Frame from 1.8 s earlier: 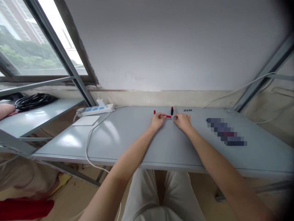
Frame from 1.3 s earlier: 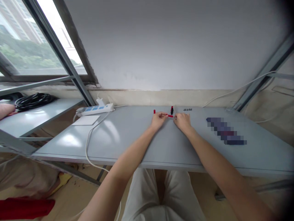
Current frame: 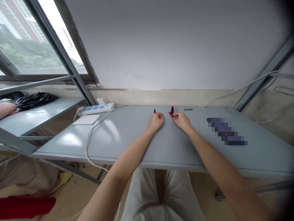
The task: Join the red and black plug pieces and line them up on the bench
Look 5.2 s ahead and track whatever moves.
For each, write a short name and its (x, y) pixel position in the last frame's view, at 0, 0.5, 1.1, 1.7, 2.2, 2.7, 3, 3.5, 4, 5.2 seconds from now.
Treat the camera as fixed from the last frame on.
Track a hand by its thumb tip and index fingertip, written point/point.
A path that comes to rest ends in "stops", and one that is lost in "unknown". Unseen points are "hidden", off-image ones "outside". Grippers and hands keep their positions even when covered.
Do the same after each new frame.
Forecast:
red plug piece: (171, 114) (169, 114) (159, 111) stops
black plug piece: (172, 111) (172, 111) (172, 111) (172, 111) (172, 111) (172, 112) (171, 112) (167, 115) stops
left hand: (163, 117)/(164, 116) (155, 115)/(153, 114) (156, 114)/(154, 115) (156, 116)/(155, 115) (169, 120)/(169, 119) (172, 116)/(174, 111) (170, 113)/(171, 112) (164, 116)/(163, 115) (164, 116)/(163, 115) (167, 116)/(166, 117)
right hand: (173, 118)/(173, 118) (169, 118)/(169, 118) (159, 114)/(159, 116) (157, 115)/(158, 115) (177, 117)/(176, 117) (176, 120)/(174, 116) (175, 119)/(174, 116) (174, 119)/(174, 116) (174, 111)/(175, 112) (170, 114)/(171, 116)

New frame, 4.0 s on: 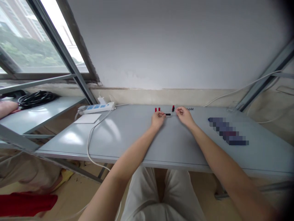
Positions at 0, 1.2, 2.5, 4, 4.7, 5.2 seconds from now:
black plug piece: (168, 114) (169, 116) (163, 110) stops
black plug piece: (173, 109) (173, 109) (173, 109) hidden (170, 115) (167, 115)
left hand: (165, 115)/(164, 114) (168, 116)/(167, 116) (152, 110)/(154, 110) (174, 114)/(174, 107) (168, 115)/(169, 114) (164, 117)/(164, 116)
right hand: (175, 110)/(176, 111) (171, 113)/(172, 115) (163, 114)/(163, 114) (178, 116)/(177, 114) (174, 116)/(174, 113) (178, 114)/(177, 112)

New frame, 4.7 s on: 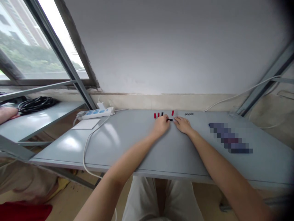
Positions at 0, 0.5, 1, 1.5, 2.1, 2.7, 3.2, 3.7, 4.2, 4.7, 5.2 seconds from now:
black plug piece: (170, 120) (167, 121) (167, 121) (169, 122) (169, 122) (166, 115) stops
red plug piece: (173, 113) (173, 113) (173, 113) (173, 113) (173, 113) (173, 113) (173, 113) (173, 113) (173, 113) (176, 117) (171, 122)
left hand: (168, 121)/(169, 120) (164, 122)/(164, 122) (165, 122)/(165, 121) (167, 123)/(167, 122) (166, 122)/(166, 121) (156, 116)/(157, 117) (159, 117)/(161, 119) (169, 125)/(169, 128) (168, 125)/(168, 128) (168, 125)/(169, 128) (169, 126)/(171, 119)
right hand: (174, 121)/(174, 118) (178, 119)/(177, 118) (176, 115)/(177, 118) (172, 119)/(173, 122) (172, 124)/(170, 123) (167, 119)/(166, 119) (165, 119)/(166, 119) (178, 117)/(180, 117) (172, 115)/(175, 114) (175, 120)/(176, 120) (172, 124)/(172, 125)

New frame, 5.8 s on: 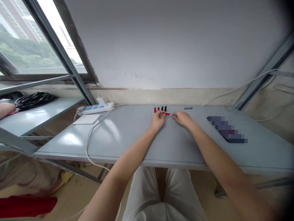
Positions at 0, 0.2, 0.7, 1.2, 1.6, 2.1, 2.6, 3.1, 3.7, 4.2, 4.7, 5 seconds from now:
left hand: (164, 114)/(166, 113) (166, 115)/(167, 113) (167, 117)/(168, 116) (164, 114)/(165, 114) (163, 114)/(165, 115) (167, 119)/(168, 120) (167, 119)/(168, 121) (167, 119)/(169, 121) (164, 118)/(165, 120) (164, 117)/(165, 120) (166, 116)/(165, 114) (165, 116)/(166, 117)

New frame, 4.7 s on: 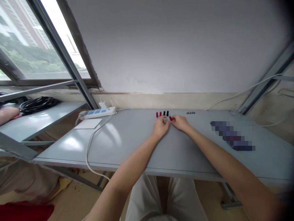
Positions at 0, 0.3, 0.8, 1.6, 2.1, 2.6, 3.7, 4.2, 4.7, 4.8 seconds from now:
red plug piece: (171, 118) (171, 123) (171, 120) (172, 125) (172, 122) (174, 113) stops
left hand: (168, 121)/(167, 118) (167, 121)/(168, 122) (169, 120)/(169, 119) (173, 123)/(172, 125) (172, 122)/(172, 123) (170, 125)/(172, 126) stops
right hand: (171, 121)/(171, 121) (172, 125)/(172, 125) (173, 122)/(173, 122) (171, 127)/(171, 128) (171, 125)/(171, 125) (173, 114)/(175, 115) (196, 117)/(200, 114) unknown

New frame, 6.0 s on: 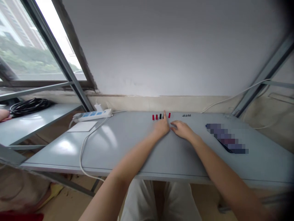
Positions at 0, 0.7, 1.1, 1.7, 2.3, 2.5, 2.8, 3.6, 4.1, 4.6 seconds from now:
black plug piece: (164, 116) (170, 121) (168, 122) (167, 122) (168, 125) (168, 125) (169, 127) (175, 118) (170, 117) (170, 116)
left hand: (168, 125)/(164, 113) (166, 120)/(168, 120) (166, 122)/(168, 121) (164, 121)/(165, 119) (169, 125)/(170, 125) (169, 125)/(170, 126) (170, 125)/(170, 126) (168, 129)/(170, 128) stops
right hand: (172, 127)/(169, 125) (172, 121)/(171, 124) (170, 119)/(170, 123) (172, 123)/(169, 122) (170, 127)/(168, 127) (170, 128)/(168, 128) (168, 130)/(167, 130) (174, 119)/(175, 120) (170, 118)/(171, 119) (170, 118)/(171, 119)

